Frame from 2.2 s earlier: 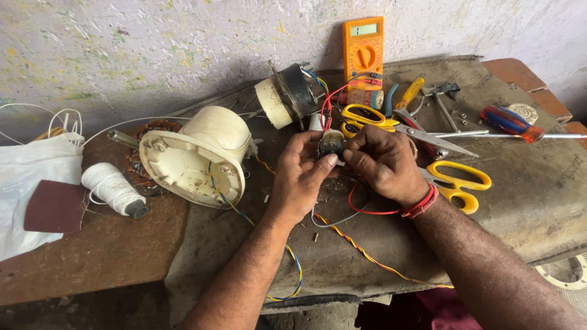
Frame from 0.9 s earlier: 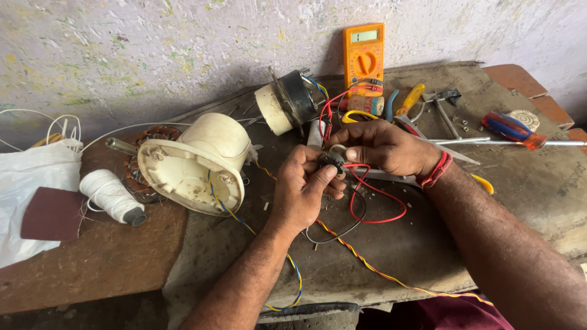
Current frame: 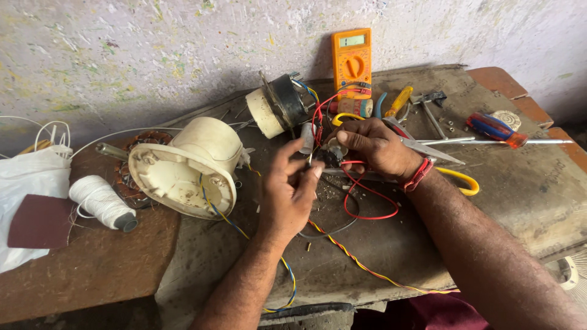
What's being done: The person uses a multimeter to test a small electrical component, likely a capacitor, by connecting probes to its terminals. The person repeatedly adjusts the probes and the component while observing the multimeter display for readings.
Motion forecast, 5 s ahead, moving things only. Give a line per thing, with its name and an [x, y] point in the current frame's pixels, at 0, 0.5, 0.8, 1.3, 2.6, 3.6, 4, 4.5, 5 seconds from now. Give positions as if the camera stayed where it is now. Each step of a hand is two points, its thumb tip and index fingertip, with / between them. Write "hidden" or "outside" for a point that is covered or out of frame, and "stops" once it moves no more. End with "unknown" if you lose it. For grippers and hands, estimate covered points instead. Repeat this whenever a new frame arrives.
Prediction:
black multimeter probe: [310, 160] [319, 167] [319, 168] [330, 168] [330, 169] hidden hidden hidden hidden
left hand: [320, 170]/[312, 152] [329, 174]/[319, 162] [329, 174]/[321, 162] [338, 178]/[328, 166] [337, 175]/[331, 164] [345, 171]/[325, 130] [338, 177]/[335, 143] [336, 176]/[326, 142] [339, 177]/[329, 142]
right hand: [339, 137]/[331, 153] [337, 142]/[330, 151] [338, 143]/[330, 151] [352, 124]/[336, 137] [350, 128]/[336, 143] [345, 137]/[330, 144] [342, 135]/[338, 158] [341, 150]/[324, 147] [341, 143]/[330, 152]

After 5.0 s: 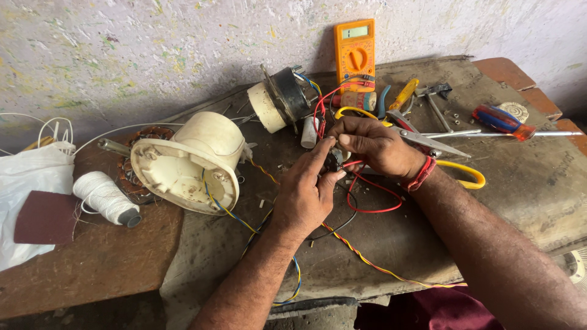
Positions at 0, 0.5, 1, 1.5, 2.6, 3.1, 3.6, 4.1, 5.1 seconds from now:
small black rotary switch: [335, 158] [333, 154] [338, 132] [334, 144] [332, 144] [332, 148] [331, 149] [331, 151] [317, 146]
red multimeter test lead: [352, 163] [352, 161] [358, 144] [353, 153] [352, 155] [353, 155] [352, 156] [352, 157] [339, 153]
black multimeter probe: hidden hidden [328, 161] [327, 160] [327, 163] [329, 166] [330, 168] [329, 170] [313, 222]
left hand: [341, 171]/[330, 136] [340, 171]/[323, 130] [331, 168]/[325, 147] [332, 166]/[326, 151] [333, 168]/[320, 147] [340, 171]/[325, 130] [338, 173]/[325, 132] [338, 175]/[326, 134] [326, 160]/[311, 138]
right hand: [342, 137]/[331, 146] [340, 136]/[326, 148] [348, 117]/[338, 124] [344, 126]/[336, 135] [343, 128]/[334, 138] [342, 130]/[330, 142] [342, 131]/[330, 143] [341, 132]/[331, 146] [344, 153]/[341, 141]

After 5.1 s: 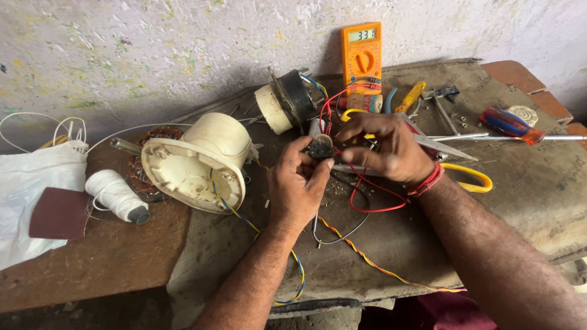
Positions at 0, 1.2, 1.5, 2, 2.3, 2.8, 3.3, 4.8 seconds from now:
red multimeter test lead: [341, 154] [355, 180] [354, 180] [355, 181] [354, 181] [354, 181] [354, 183] [366, 166]
right hand: [345, 154]/[343, 143] [339, 158]/[342, 156] [338, 159]/[341, 157] [337, 159]/[340, 158] [337, 159]/[340, 158] [336, 160]/[341, 159] [336, 157]/[342, 154] [373, 110]/[374, 104]

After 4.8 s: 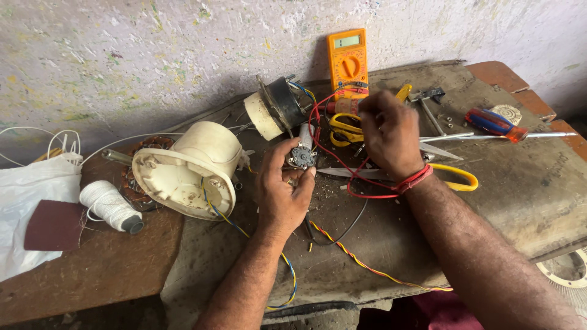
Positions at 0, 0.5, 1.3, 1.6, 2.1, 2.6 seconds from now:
small black rotary switch: [301, 157] [294, 159] [274, 154] [269, 151] [274, 154] [276, 151]
yellow-handled scissors: [353, 130] [353, 130] [388, 134] [388, 137] [462, 87] [467, 104]
left hand: [311, 169]/[297, 141] [310, 167]/[292, 146] [291, 162]/[271, 143] [287, 155]/[268, 142] [293, 159]/[269, 143] [291, 160]/[268, 136]
right hand: [363, 115]/[364, 109] [392, 89]/[398, 83] [458, 155]/[463, 147] [456, 157]/[458, 148] [532, 137]/[509, 150] [570, 140]/[543, 149]

